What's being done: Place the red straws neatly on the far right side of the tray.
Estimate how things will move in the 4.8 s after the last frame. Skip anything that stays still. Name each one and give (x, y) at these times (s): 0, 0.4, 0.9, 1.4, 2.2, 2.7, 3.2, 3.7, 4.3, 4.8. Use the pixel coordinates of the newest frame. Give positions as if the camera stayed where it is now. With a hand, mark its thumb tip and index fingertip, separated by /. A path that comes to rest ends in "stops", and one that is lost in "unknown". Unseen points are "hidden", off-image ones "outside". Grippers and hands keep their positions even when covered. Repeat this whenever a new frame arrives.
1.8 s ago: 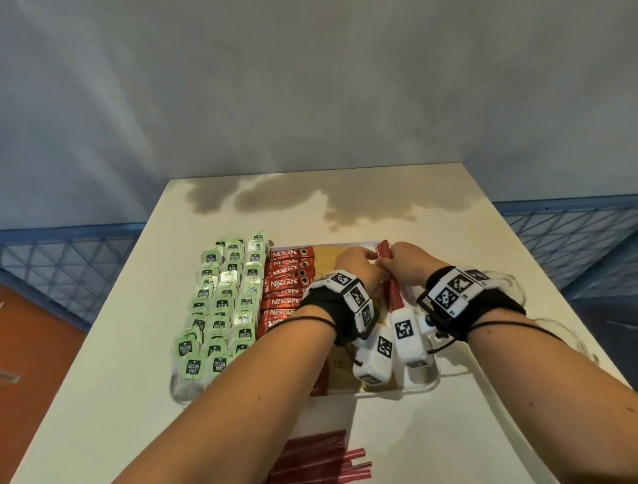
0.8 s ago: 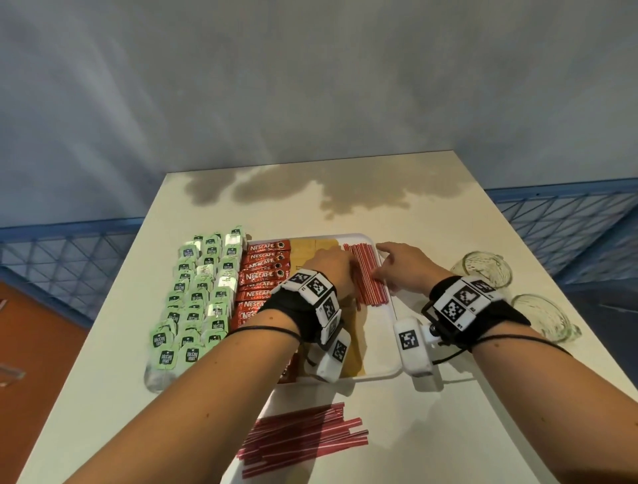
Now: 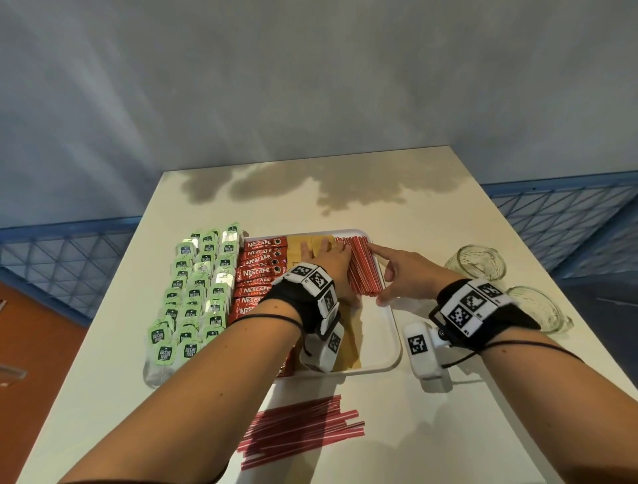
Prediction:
bunch of red straws: (299, 431) (299, 431) (299, 431) (299, 431) (305, 421) (304, 427) (292, 426) (210, 363) (236, 395) (247, 403)
left hand: (361, 304)/(349, 242) (365, 295)/(354, 247) (367, 297)/(356, 248) (338, 314)/(334, 280) (287, 434)/(285, 412) (294, 444)/(290, 411) (292, 444)/(292, 433) (225, 345)/(231, 357) (260, 403)/(240, 431) (268, 412)/(253, 434)
right hand: (376, 302)/(367, 241) (366, 296)/(363, 248) (366, 285)/(360, 243) (346, 318)/(340, 274) (306, 436)/(307, 420) (297, 440)/(310, 418) (287, 453)/(290, 425) outside/(195, 337) (202, 395)/(242, 279) (243, 334)/(235, 334)

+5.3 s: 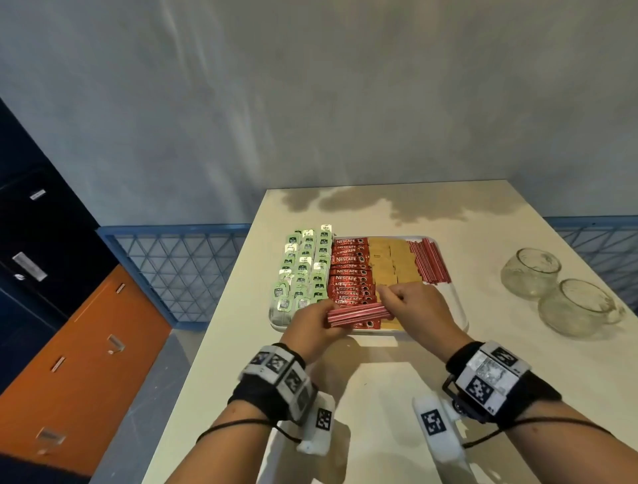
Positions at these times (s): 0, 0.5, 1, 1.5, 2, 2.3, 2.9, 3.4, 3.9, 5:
bunch of red straws: (359, 313) (363, 312) (364, 312) (359, 310) (339, 298) (345, 294) (416, 282) (443, 301) stops
left hand: (348, 321)/(344, 317) (365, 305)/(360, 314) (380, 330)/(370, 338) (373, 314)/(369, 323) (350, 289)/(346, 299) (362, 298)/(359, 304) (427, 304)/(430, 314) (456, 318)/(428, 266) (454, 314)/(425, 271) (448, 318)/(433, 275)
right hand: (378, 284)/(389, 317) (371, 281)/(386, 308) (375, 254)/(363, 269) (358, 275)/(349, 258) (336, 346)/(332, 251) (342, 333)/(349, 262) (407, 279)/(415, 293) (433, 282)/(434, 291) (434, 280)/(446, 262) (445, 303)/(440, 273)

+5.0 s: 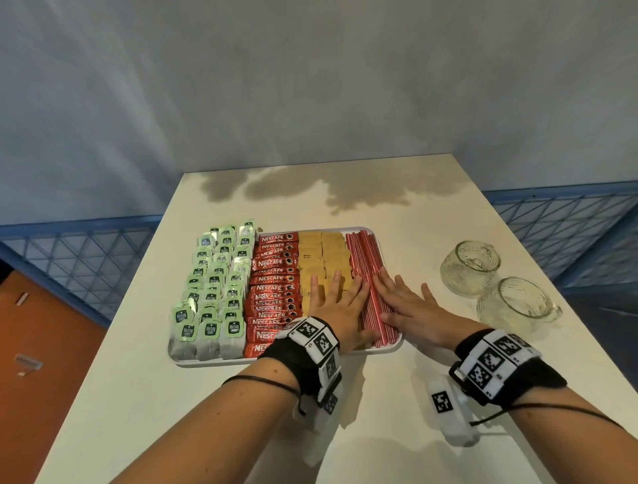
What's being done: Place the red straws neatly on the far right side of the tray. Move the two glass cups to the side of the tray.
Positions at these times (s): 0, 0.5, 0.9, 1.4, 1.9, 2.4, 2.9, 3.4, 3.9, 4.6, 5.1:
bunch of red straws: (378, 313) (378, 314) (365, 293) stops
clear glass cup with handle: (513, 306) (513, 306) (513, 306) (513, 306) (513, 306) (453, 332) (335, 358) (321, 313) (303, 276) (337, 269) (379, 284)
clear glass cup with handle: (470, 267) (470, 267) (470, 267) (470, 267) (470, 267) (470, 267) (470, 267) (466, 263) (398, 232) stops
left hand: (382, 330)/(367, 278) (382, 334)/(369, 280) (292, 352)/(230, 270) (230, 351)/(177, 271) (239, 341)/(185, 286) (315, 359)/(285, 312) (355, 385)/(326, 323) (342, 331)/(312, 282) (325, 284)/(296, 249) (346, 239)/(321, 226) (390, 318)/(367, 254)
right hand: (378, 313)/(375, 275) (380, 337)/(377, 276) (338, 355)/(386, 257) (327, 335)/(366, 244) (396, 327)/(429, 239) (442, 352)/(450, 291) (363, 327)/(373, 307) (452, 271)/(460, 236) (381, 234)/(411, 209) (352, 246)/(343, 250) (397, 264)/(383, 271)

